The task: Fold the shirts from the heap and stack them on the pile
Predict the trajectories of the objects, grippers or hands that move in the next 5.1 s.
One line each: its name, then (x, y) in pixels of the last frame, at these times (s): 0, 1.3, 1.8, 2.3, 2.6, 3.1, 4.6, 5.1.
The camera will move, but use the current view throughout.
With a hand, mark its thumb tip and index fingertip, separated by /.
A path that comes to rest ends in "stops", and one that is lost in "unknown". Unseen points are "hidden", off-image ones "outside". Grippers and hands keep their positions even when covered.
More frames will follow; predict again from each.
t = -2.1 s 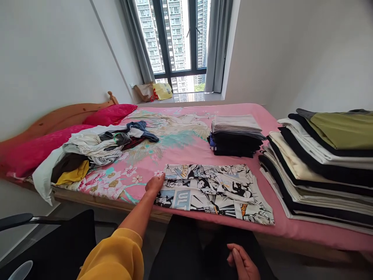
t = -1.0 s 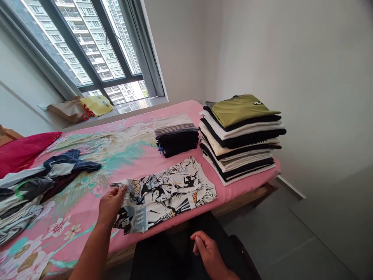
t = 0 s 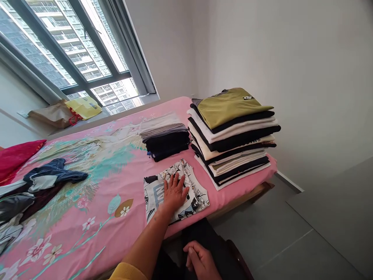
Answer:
white comic-print shirt: (175, 193) (175, 196) (173, 199) (170, 200) (170, 198) (168, 201) (132, 207) (137, 228)
left hand: (187, 187)/(184, 176) (151, 192)/(160, 184) (162, 193)/(157, 182) (161, 197)/(158, 186) (162, 230)/(157, 205) (151, 230)/(150, 229) (115, 250)/(121, 243) outside/(114, 268)
right hand: (189, 246)/(183, 253) (178, 230)/(173, 232) (164, 182)/(167, 172) (169, 182)/(173, 169) unknown

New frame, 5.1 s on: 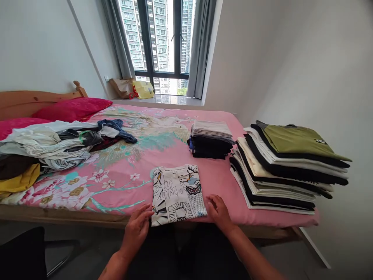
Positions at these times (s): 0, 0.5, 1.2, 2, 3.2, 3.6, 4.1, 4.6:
left hand: (148, 218)/(156, 213) (171, 198)/(170, 186) (174, 204)/(169, 188) (156, 223)/(154, 220) (159, 227)/(160, 223) (156, 225)/(156, 225) stops
right hand: (209, 203)/(205, 198) (195, 173)/(198, 174) (204, 182)/(205, 181) (205, 209)/(208, 215) (202, 213)/(203, 215) (204, 214)/(207, 217) (204, 211)/(204, 215) (203, 211)/(204, 216)

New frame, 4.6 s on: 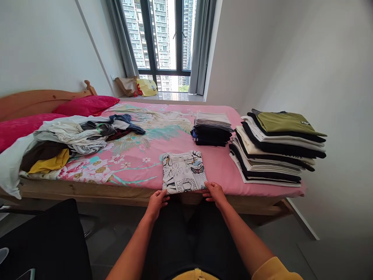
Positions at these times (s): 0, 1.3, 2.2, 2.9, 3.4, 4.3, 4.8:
white comic-print shirt: (184, 172) (182, 172) (183, 171) (182, 171) (208, 148) (294, 108) (302, 105)
left hand: (167, 189)/(165, 193) (180, 171)/(172, 161) (167, 179)/(161, 179) (171, 171)/(172, 168) (184, 142)/(188, 146) (274, 105)/(270, 103) (270, 118)/(259, 111)
right hand: (205, 182)/(205, 186) (188, 166)/(192, 158) (204, 172)/(204, 173) (195, 164)/(194, 163) (234, 132)/(231, 128) (304, 107)/(302, 105) (322, 118)/(323, 113)

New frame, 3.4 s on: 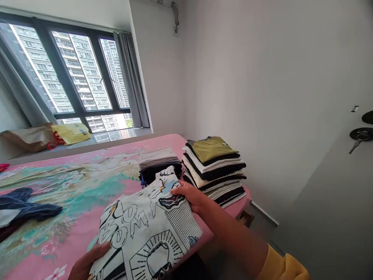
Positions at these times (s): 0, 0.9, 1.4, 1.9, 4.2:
white comic-print shirt: (146, 232) (215, 141) (218, 140) (219, 139) (215, 164)
left hand: (109, 237)/(126, 227) (202, 142)/(199, 138) (203, 155)/(193, 148) (206, 159)/(210, 153) outside
right hand: (172, 192)/(169, 185) (221, 136)/(220, 134) (234, 143)/(233, 138) (237, 151)/(229, 146) unknown

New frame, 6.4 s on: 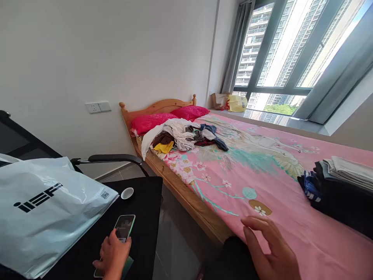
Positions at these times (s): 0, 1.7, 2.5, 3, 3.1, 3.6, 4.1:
dark brown shirt: (163, 138) (193, 96) outside hidden hidden hidden hidden
left hand: (127, 231)/(115, 228) (185, 84)/(190, 86) outside outside/(248, 268) (241, 278)/(242, 266) outside outside/(269, 257)
right hand: (247, 231)/(245, 224) (207, 199)/(207, 184) unknown

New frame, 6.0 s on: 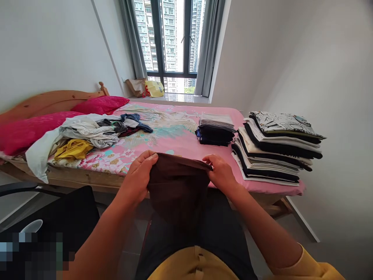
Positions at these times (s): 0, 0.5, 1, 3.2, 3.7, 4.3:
dark brown shirt: (178, 189) (170, 195) (161, 203) (191, 212) (199, 209) (209, 205)
right hand: (209, 168)/(203, 162) (201, 183)/(196, 185) (186, 205)/(194, 205) (254, 182)/(244, 174) unknown

